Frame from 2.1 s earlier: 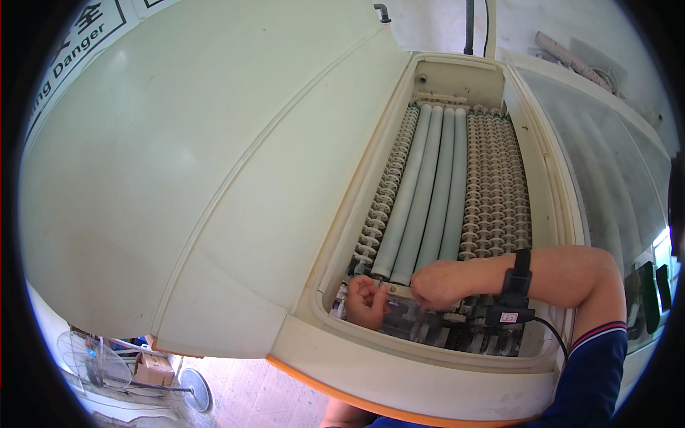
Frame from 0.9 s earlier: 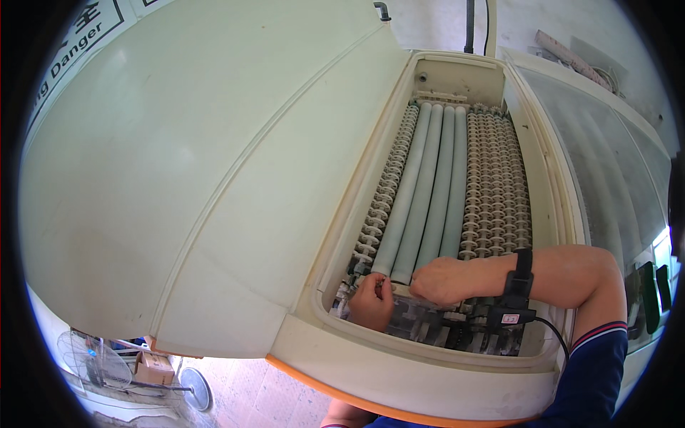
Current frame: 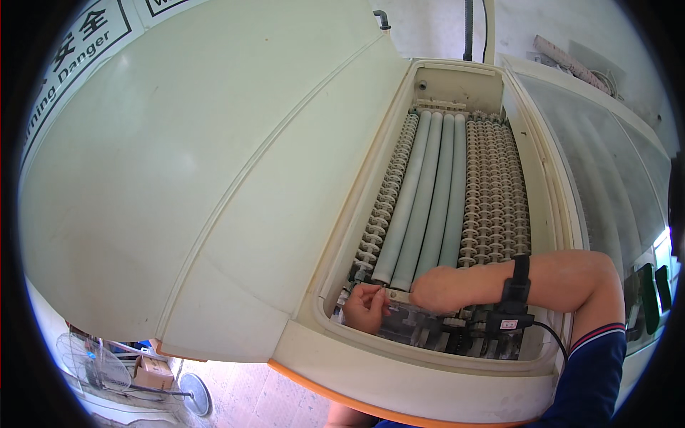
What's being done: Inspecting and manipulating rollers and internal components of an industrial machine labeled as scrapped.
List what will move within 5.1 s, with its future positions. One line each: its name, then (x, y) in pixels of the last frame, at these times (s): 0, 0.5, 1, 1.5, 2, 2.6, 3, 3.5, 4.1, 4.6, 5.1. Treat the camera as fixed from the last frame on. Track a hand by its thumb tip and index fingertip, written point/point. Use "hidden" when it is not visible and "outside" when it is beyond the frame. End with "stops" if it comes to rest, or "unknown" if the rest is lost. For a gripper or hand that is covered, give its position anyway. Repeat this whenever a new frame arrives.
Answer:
cream plastic bar with holes: (402, 296) (405, 297) (404, 296) (406, 296) (406, 296) (419, 302) stops
right hand: (435, 307)/(432, 303) (439, 308)/(432, 305) (433, 304)/(433, 299) (433, 309)/(434, 296) (436, 308)/(433, 304) (551, 226)/(550, 212) (609, 271)/(608, 254) (489, 225)/(489, 213) (371, 294)/(407, 284) (388, 277)/(394, 272) (387, 289)/(392, 285)

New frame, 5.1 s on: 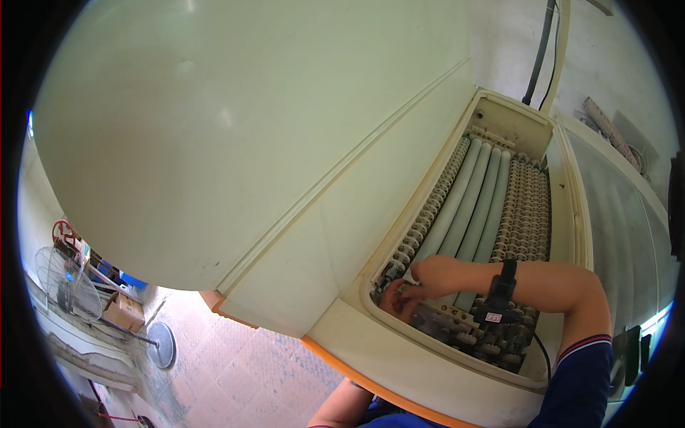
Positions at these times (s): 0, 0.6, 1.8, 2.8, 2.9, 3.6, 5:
cream plastic bar with holes: (445, 310) (445, 310) (419, 295) (424, 292) (428, 290) (438, 283) (619, 286)
left hand: (417, 300)/(400, 280) (416, 300)/(400, 280) (408, 304)/(386, 283) (412, 274)/(412, 281) (414, 269)/(414, 277) (394, 274)/(401, 268) (414, 334)/(407, 320)
right hand: (416, 292)/(419, 289) (413, 302)/(425, 297) (422, 308)/(434, 294) (439, 311)/(449, 300) (440, 310)/(451, 298) (436, 303)/(447, 289) (618, 278)/(624, 261)

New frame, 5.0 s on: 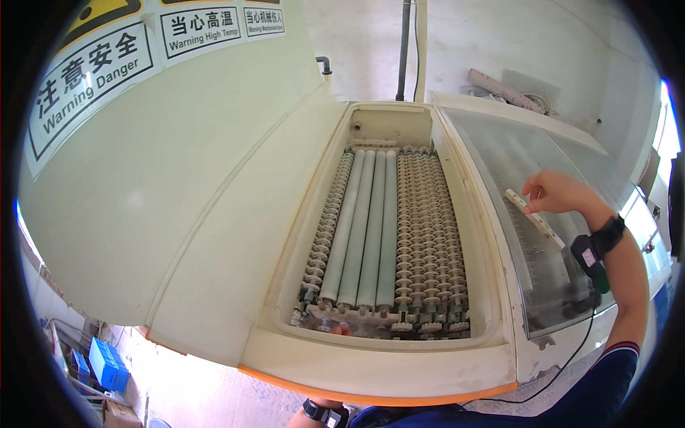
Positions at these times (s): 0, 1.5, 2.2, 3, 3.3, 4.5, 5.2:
small bearing block with spring: (326, 306) (326, 306) (326, 306) (326, 306) (326, 306) (326, 308) (333, 335)
left hand: (350, 341)/(340, 332) (338, 302)/(378, 279) (340, 332)/(349, 324) (330, 323)/(311, 307) (332, 323)/(318, 304) (329, 318)/(324, 304) (339, 338)/(333, 329)
right hand: (527, 213)/(530, 195) (397, 287)/(393, 285) (554, 249)/(550, 245) (370, 249)/(367, 249) (346, 277)/(332, 279) (336, 286)/(320, 292) (354, 280)/(343, 283)

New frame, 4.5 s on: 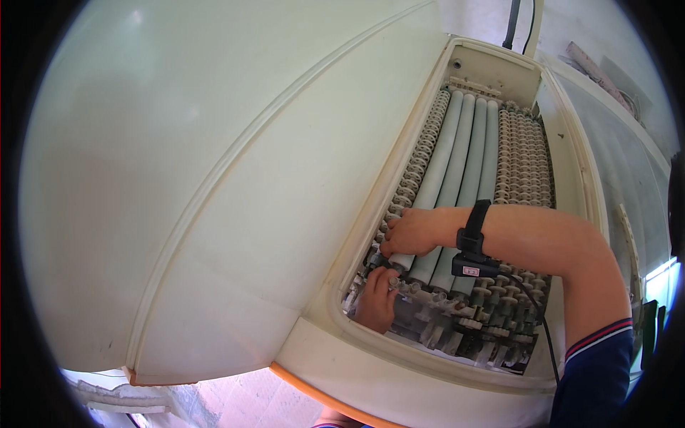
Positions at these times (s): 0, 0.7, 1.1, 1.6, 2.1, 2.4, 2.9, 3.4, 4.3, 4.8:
small bearing block with spring: (393, 278) (391, 309) (388, 311) (410, 309) (412, 303) (395, 325) (367, 355) (343, 380) (644, 320) (624, 294)
small bearing block with spring: (415, 286) (415, 286) (415, 286) (422, 288) (420, 289) (413, 316) (384, 351) (358, 377) (635, 335) (621, 301)
left hand: (393, 289)/(392, 272) (396, 314)/(393, 302) (403, 304)/(395, 302) (422, 304)/(405, 284) (425, 296)/(408, 283) (415, 308)/(404, 296) (364, 365)/(362, 353) (353, 380)/(357, 374) (640, 341)/(638, 318) (628, 306)/(620, 286)
right hand: (411, 251)/(390, 254) (434, 249)/(419, 249) (435, 265)/(416, 261) (445, 254)/(429, 252) (447, 257)/(428, 253) (442, 256)/(426, 252) (443, 240)/(431, 225) (657, 250)/(658, 225) unknown

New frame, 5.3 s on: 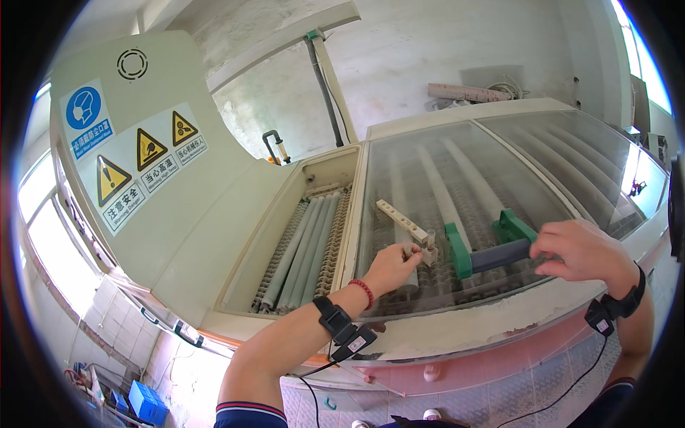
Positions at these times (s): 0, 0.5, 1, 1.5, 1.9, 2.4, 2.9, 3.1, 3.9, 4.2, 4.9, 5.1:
small bearing block with spring: (420, 253) (420, 253) (408, 261) (408, 261) hidden hidden hidden hidden hidden hidden hidden hidden
small bearing block with spring: hidden hidden hidden hidden hidden (299, 318) (298, 318) (297, 316) (295, 316) (292, 332) (299, 338) (301, 339)
left hand: (421, 255)/(416, 252) (426, 254)/(418, 256) (377, 296)/(368, 265) (296, 399)/(294, 392) (313, 368)/(308, 358) (305, 327)/(292, 317) (300, 319)/(296, 316) (300, 317)/(295, 313) (297, 320)/(294, 312) (295, 333)/(292, 329) (306, 332)/(302, 333) (306, 329)/(303, 333)
right hand: (541, 272)/(541, 257) (449, 243)/(430, 235) (470, 236)/(457, 228) (300, 255)/(304, 241) (270, 222)/(273, 219) (307, 299)/(301, 303) (304, 304)/(302, 305) (303, 304)/(302, 305) (298, 301)/(296, 299) (290, 294)/(288, 292) (315, 304)/(314, 303) (315, 306)/(314, 304)

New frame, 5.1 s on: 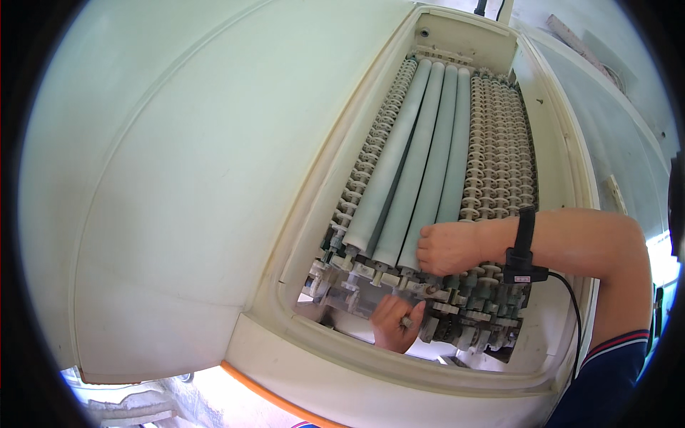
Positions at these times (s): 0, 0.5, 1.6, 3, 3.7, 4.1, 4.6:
small bearing block with spring: (406, 322) hidden hidden (619, 381) (608, 325) (608, 331) (613, 364)
small bearing block with spring: (429, 287) (436, 292) hidden hidden (625, 358) stops
left hand: (418, 305)/(411, 312) (438, 306)/(429, 286) (405, 344)/(412, 328) (625, 372)/(627, 352) (609, 320)/(609, 301) (597, 339)/(610, 306) (583, 393)/(599, 335)
right hand: (438, 265)/(435, 261) (444, 259)/(443, 253) (437, 241)/(434, 232) unknown

